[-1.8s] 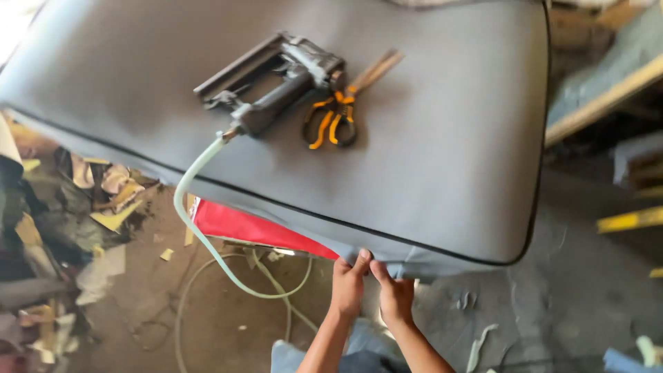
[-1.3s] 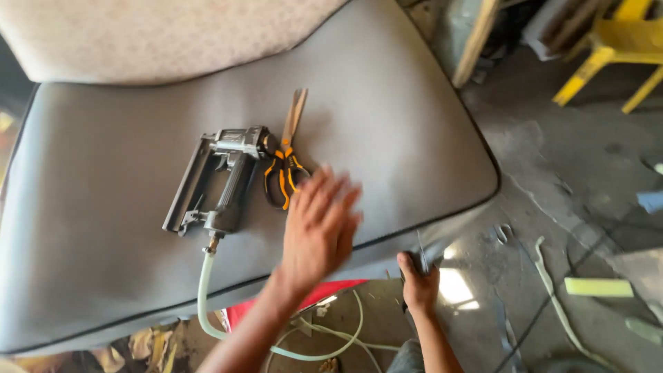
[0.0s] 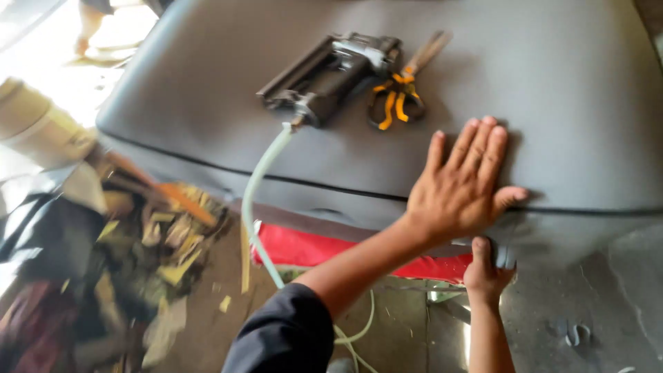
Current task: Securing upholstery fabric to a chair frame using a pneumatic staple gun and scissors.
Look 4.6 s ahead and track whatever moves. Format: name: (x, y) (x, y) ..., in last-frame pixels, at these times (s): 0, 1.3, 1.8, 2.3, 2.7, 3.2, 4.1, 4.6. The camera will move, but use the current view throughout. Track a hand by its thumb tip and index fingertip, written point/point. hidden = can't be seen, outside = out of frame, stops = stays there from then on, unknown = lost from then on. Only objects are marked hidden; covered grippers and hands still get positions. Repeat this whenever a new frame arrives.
gray vinyl upholstery cover: (383, 135) (430, 226) (420, 223) (428, 232) (434, 235) (432, 232) (426, 211) (411, 198)
left hand: (524, 195)/(500, 126) (477, 244)/(486, 245) (470, 245)/(482, 247) (458, 259)/(480, 262) (474, 266)/(485, 254) (483, 271)/(488, 256) (481, 267)/(488, 253) (453, 274)/(451, 245)
right hand: (482, 238)/(492, 229) (487, 241)/(566, 243) (509, 235)/(570, 232) (503, 242)/(568, 245) (485, 253)/(490, 240) (498, 241)/(503, 265) (480, 219)/(504, 215) (488, 238)/(519, 230)

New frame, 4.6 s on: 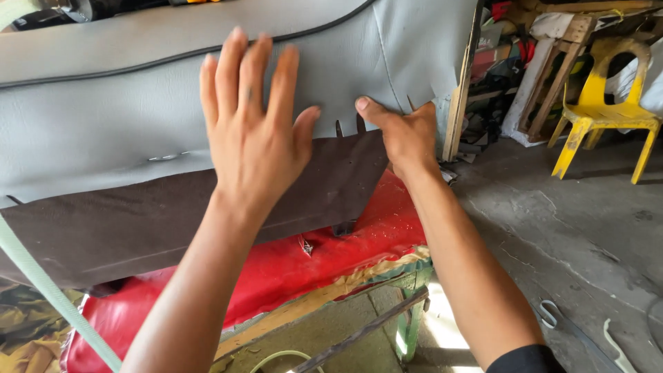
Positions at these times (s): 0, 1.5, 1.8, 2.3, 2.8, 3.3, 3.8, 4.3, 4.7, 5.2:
gray vinyl upholstery cover: (249, 93) (267, 98) (269, 96) (267, 95) (241, 100) (180, 95) (170, 97) (171, 83) (175, 16) (197, 94)
left hand: (320, 100)/(291, 51) (363, 93)/(349, 102) (350, 118)/(354, 104) (358, 116)/(358, 107) (331, 178)/(347, 160) (321, 254)/(322, 240) (280, 294)/(291, 280) (262, 7)/outside outside outside
right hand: (360, 101)/(391, 95) (366, 100)/(396, 100) (364, 100)/(371, 96) (358, 102)/(375, 92) (355, 99)/(369, 95) (357, 96)/(398, 101) (355, 101)/(379, 85) (357, 113)/(378, 104) (362, 142)/(392, 133) (355, 149)/(380, 149)

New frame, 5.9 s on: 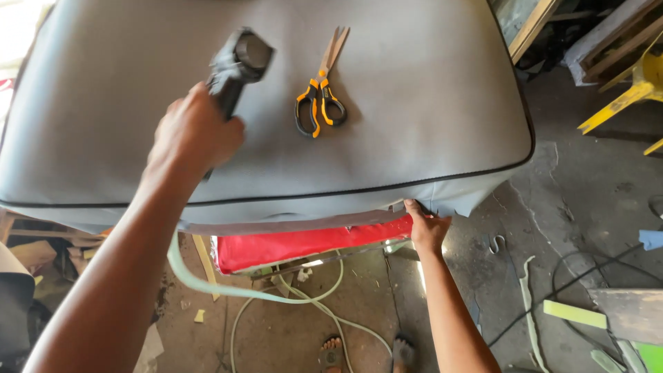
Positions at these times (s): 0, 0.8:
pneumatic staple gun: (228, 88) (411, 252)
gray vinyl upholstery cover: (275, 124) (366, 168)
left hand: (238, 130)/(214, 109) (426, 266)/(422, 260)

